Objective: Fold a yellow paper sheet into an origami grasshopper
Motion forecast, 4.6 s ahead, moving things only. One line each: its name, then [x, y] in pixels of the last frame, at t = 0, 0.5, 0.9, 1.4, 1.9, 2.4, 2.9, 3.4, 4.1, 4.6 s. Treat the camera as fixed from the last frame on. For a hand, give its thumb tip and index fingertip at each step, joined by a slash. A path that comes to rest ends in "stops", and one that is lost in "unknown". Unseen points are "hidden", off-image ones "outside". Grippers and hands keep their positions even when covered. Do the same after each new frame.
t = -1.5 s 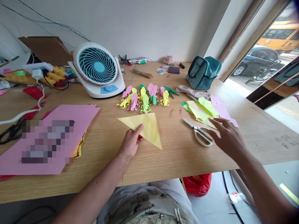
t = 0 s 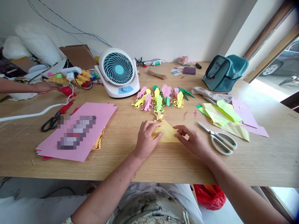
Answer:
yellow folded paper sheet: [166, 132] [164, 128] [162, 135] [163, 139] [164, 137] [164, 135] [165, 137] [163, 136] [164, 133] [165, 144]
left hand: [161, 132]/[161, 127] [161, 140]/[163, 140] [162, 152]/[169, 145] [157, 153]/[168, 151] [157, 146]/[162, 145] [157, 142]/[158, 124] [162, 147]/[162, 131] [157, 138]/[157, 129] [158, 141]/[157, 125] [154, 139]/[156, 142]
right hand: [176, 135]/[173, 130] [177, 141]/[173, 133] [181, 144]/[176, 141] [181, 146]/[178, 147] [182, 144]/[179, 145] [179, 142]/[177, 138] [180, 142]/[179, 140] [183, 142]/[182, 143] [186, 140]/[184, 142] [182, 144]/[178, 140]

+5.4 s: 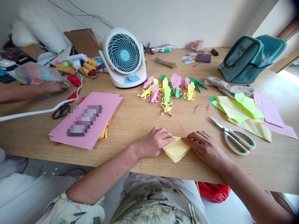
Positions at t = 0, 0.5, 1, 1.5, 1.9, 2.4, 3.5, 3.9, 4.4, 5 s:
yellow folded paper sheet: [176, 148] [175, 149] [171, 148] [177, 148] [173, 143] [173, 146] [179, 145] [175, 147] [168, 146] [169, 145]
left hand: [167, 147]/[176, 140] [169, 162]/[172, 143] [165, 164]/[164, 139] [181, 158]/[178, 138] [174, 155]/[182, 140] [169, 150]/[170, 135] [181, 151]/[179, 133] [181, 154]/[178, 133] [167, 160]/[162, 134] [161, 150]/[161, 132]
right hand: [189, 144]/[180, 141] [192, 150]/[183, 145] [192, 151]/[185, 147] [192, 152]/[183, 147] [165, 146]/[168, 130] [172, 152]/[177, 135] [184, 155]/[186, 135] [176, 159]/[177, 140] [177, 159]/[177, 142] [185, 151]/[181, 141]

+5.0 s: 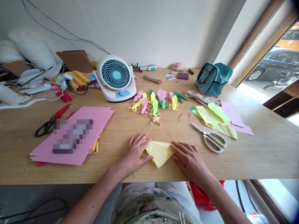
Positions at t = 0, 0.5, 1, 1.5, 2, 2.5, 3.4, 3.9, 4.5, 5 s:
left hand: [153, 157]/[152, 140] [157, 167]/[161, 151] [162, 159]/[164, 153] [159, 154]/[159, 156] [160, 154]/[160, 157] [160, 151]/[160, 154] [154, 144]/[153, 147] [152, 143]/[151, 145] [151, 143]/[151, 143] [157, 146]/[156, 148]
right hand: [174, 156]/[170, 146] [173, 156]/[170, 146] [175, 153]/[170, 147] [176, 152]/[171, 150] [177, 151]/[173, 151] [181, 151]/[178, 149] [176, 146]/[178, 150] stops

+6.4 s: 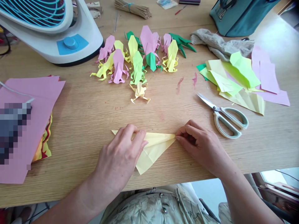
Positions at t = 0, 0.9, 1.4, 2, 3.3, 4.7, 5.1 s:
yellow folded paper sheet: [152, 148] [150, 148] [158, 148] [158, 149] [162, 148] [152, 150] [150, 150]
right hand: [180, 136]/[179, 140] [178, 139]/[176, 140] [176, 137]/[177, 141] [183, 136]/[180, 139] [185, 150]/[176, 136] stops

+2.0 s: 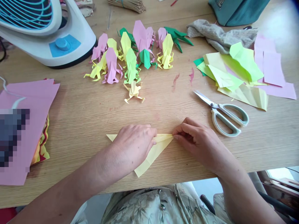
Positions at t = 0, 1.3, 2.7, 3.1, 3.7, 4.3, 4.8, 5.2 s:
yellow folded paper sheet: [153, 149] [156, 148] [147, 151] [144, 151] [144, 151] [145, 151] [147, 149] [138, 144]
left hand: [153, 139]/[151, 143] [154, 135]/[150, 142] [143, 136]/[137, 144] [132, 134]/[127, 147] [131, 136]/[126, 143] [131, 136]/[128, 136] [137, 146]/[140, 150] [154, 155]/[164, 133]
right hand: [178, 136]/[176, 139] [181, 149]/[171, 136] stops

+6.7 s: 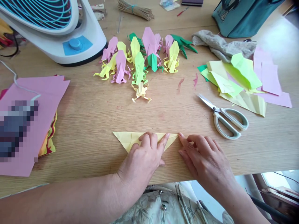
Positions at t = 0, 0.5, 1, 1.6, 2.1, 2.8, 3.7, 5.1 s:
yellow folded paper sheet: [141, 140] [140, 139] [143, 141] [148, 143] [149, 143] [150, 143] [151, 143] [146, 152]
left hand: [158, 163]/[168, 135] [161, 163]/[166, 134] [158, 169]/[158, 140] [158, 171]/[154, 138] [168, 174]/[160, 137] [168, 172]/[158, 138] [160, 171]/[153, 141] [134, 152]/[147, 141]
right hand: [184, 149]/[180, 134] [178, 151]/[167, 137] [174, 151]/[166, 137] [169, 151]/[164, 135] [169, 156]/[165, 138] [165, 160]/[160, 141] [160, 155]/[158, 140] [153, 161]/[156, 141]

